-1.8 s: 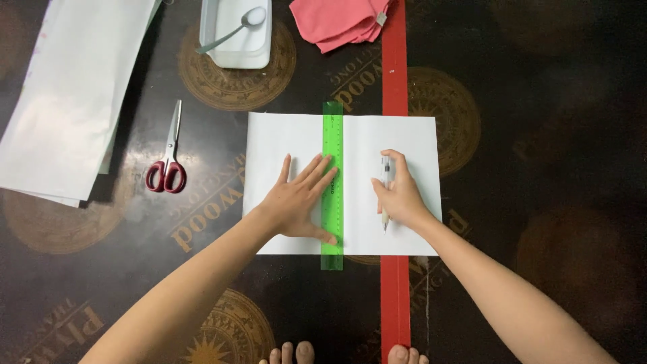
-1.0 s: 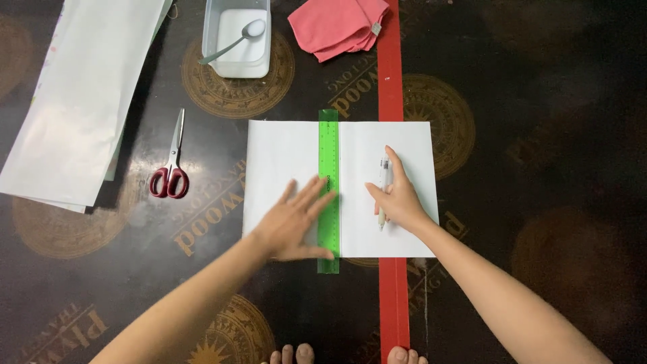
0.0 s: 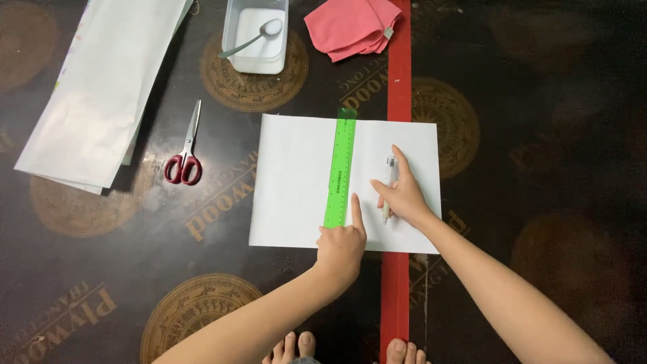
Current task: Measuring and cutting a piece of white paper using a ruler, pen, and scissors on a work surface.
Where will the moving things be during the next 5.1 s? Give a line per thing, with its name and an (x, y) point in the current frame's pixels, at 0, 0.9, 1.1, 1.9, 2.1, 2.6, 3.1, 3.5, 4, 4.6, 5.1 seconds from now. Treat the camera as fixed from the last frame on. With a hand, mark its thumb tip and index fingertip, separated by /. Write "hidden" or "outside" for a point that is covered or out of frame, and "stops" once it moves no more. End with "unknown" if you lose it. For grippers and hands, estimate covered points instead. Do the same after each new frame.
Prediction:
green plastic ruler: (340, 184) (349, 184) (348, 184) (346, 187) (348, 189) (351, 180) (230, 159) (225, 164) stops
clear ballpoint pen: (389, 189) (393, 185) (399, 179) (381, 113) (380, 113) (391, 93) (412, 125) (406, 142) (350, 164) (217, 146) (208, 144)
left hand: (339, 258)/(353, 201) (339, 253)/(355, 201) (340, 244)/(342, 205) (336, 200)/(324, 181) (336, 201)/(324, 179) (352, 187)/(332, 174) (236, 143)/(231, 153) (231, 158)/(207, 149) (344, 184)/(340, 180) (228, 148)/(210, 152) (191, 146)/(169, 150)
right hand: (373, 183)/(393, 150) (378, 176)/(406, 149) (386, 168)/(388, 162) (372, 118)/(375, 120) (370, 117)/(377, 122) (378, 105)/(380, 111) (402, 102)/(394, 118) (396, 133)/(396, 138) (334, 165)/(336, 164) (389, 155)/(387, 155) (403, 157)/(397, 157)

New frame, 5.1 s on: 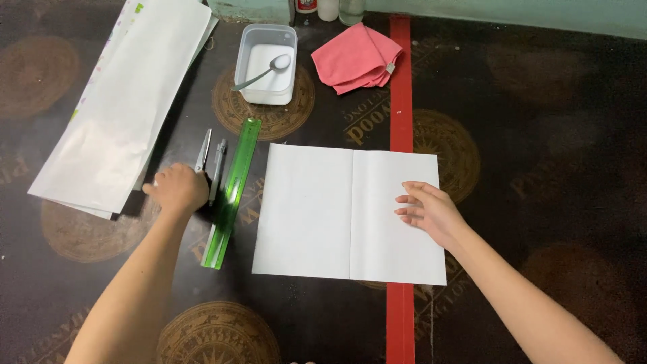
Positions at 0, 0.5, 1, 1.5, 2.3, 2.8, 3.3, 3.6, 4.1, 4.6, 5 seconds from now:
red-handled scissors: (199, 168) (309, 166) (376, 189) (416, 188) (432, 205) (425, 205) (409, 212) (377, 234) (381, 255) (381, 261) (375, 266)
white paper sheet with center line: (351, 213) (351, 213) (351, 213) (351, 213) (355, 186) (355, 187) (357, 185) (361, 179) (351, 167) (347, 175) (354, 176)
left hand: (201, 173)/(180, 176) (308, 162)/(312, 164) (332, 177)/(325, 164) (293, 218)/(265, 185) (275, 166)/(271, 168) (295, 246)/(299, 239) (344, 231)/(332, 239) (343, 217)/(354, 226) (345, 206)/(330, 210) (348, 221)/(346, 222) (351, 216)/(350, 219)
right hand: (408, 187)/(403, 186) (362, 194)/(357, 188) (371, 195)/(370, 201) (408, 192)/(419, 197) (418, 201)/(422, 217) (411, 206)/(416, 216) (391, 222)/(400, 219) (382, 232)/(368, 229) (382, 286)/(371, 260) (365, 269)/(365, 277) (357, 278)/(358, 282)

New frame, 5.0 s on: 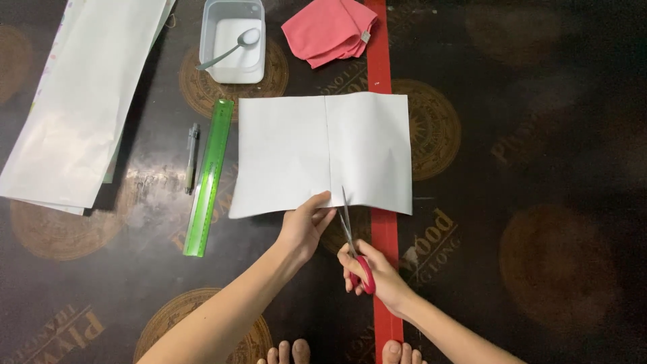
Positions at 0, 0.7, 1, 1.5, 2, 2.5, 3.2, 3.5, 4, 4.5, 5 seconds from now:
red-handled scissors: (351, 241) (351, 234) (352, 233) (352, 228) (357, 223) (362, 219) (354, 227) (356, 227) (361, 219) (357, 232) (349, 236)
white paper sheet with center line: (328, 152) (337, 152) (335, 157) (337, 157) (343, 148) (321, 125) (337, 139) (332, 125) (336, 125) (330, 146) (335, 151)
left hand: (329, 194)/(328, 197) (331, 194)/(335, 199) (325, 197)/(323, 215) (330, 197)/(335, 208) (334, 194)/(349, 202) (335, 184)/(339, 194) (333, 187)/(343, 191) (314, 185)/(317, 219) (256, 169)/(275, 171) (270, 191)/(272, 193) (335, 206)/(338, 213)
right hand: (338, 255)/(340, 259) (338, 245)/(340, 250) (339, 244)/(337, 249) (337, 242)/(337, 243) (338, 238)/(340, 236) (346, 236)/(341, 224) (342, 240)/(338, 236) (342, 246)/(340, 231) (346, 241)/(345, 225) (345, 243)/(347, 249) (337, 249)/(337, 255)

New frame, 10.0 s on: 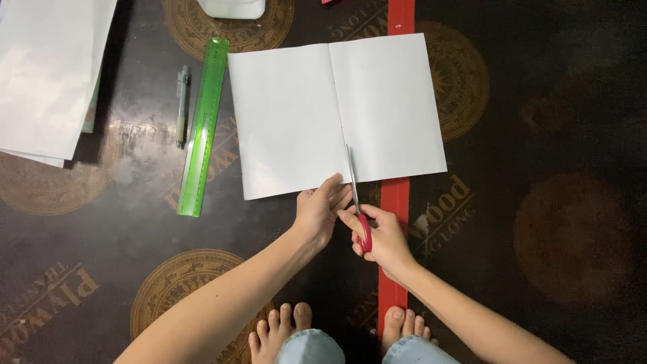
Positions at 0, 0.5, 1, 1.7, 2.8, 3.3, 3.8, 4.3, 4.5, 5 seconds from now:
red-handled scissors: (357, 199) (357, 199) (357, 200) (357, 199) (357, 193) (358, 192) (357, 193) (359, 190) stops
white paper sheet with center line: (339, 113) (338, 113) (338, 114) (337, 113) (340, 116) (339, 116) (339, 116) (344, 118) (348, 122) (349, 121)
left hand: (343, 175)/(344, 185) (342, 173)/(344, 185) (343, 175)/(344, 186) (342, 174)/(342, 185) (344, 178)/(347, 188) (343, 177)/(346, 188) (344, 176)/(347, 188) (344, 179)/(346, 189) (350, 183)/(346, 193) (354, 182)/(343, 190)
right hand: (341, 211)/(345, 216) (340, 212)/(344, 217) (340, 213)/(346, 216) (341, 212)/(345, 216) (342, 202)/(344, 211) (342, 202)/(346, 210) (343, 204)/(346, 211) (347, 197)/(348, 211) stops

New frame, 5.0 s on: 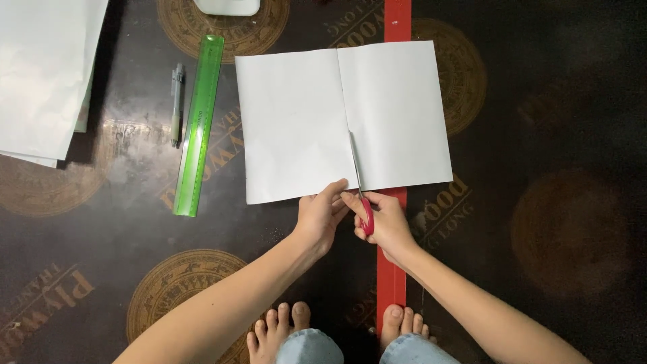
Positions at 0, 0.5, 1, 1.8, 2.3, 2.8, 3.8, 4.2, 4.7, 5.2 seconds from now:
red-handled scissors: (359, 185) (359, 185) (359, 185) (362, 180) (362, 180) (362, 181) (366, 175) (370, 161) (370, 161) (380, 157)
white paper sheet with center line: (346, 119) (346, 119) (346, 119) (350, 122) (350, 122) (350, 122) (346, 118) (356, 121) (355, 117) (357, 105)
left hand: (351, 180)/(340, 189) (351, 180)/(347, 190) (351, 180)/(346, 191) (350, 181)/(348, 194) (353, 180)/(354, 191) (352, 182)/(353, 194) (349, 175)/(351, 187) (365, 182)/(353, 190) (365, 182)/(347, 190) (374, 197)/(378, 228)
right hand: (343, 191)/(348, 208) (345, 194)/(349, 206) (343, 194)/(347, 207) (348, 188)/(355, 209) (348, 185)/(356, 210) (347, 189)/(357, 210) (359, 174)/(358, 200) (359, 164)/(364, 189) (356, 170)/(366, 190) (369, 176)/(376, 183)

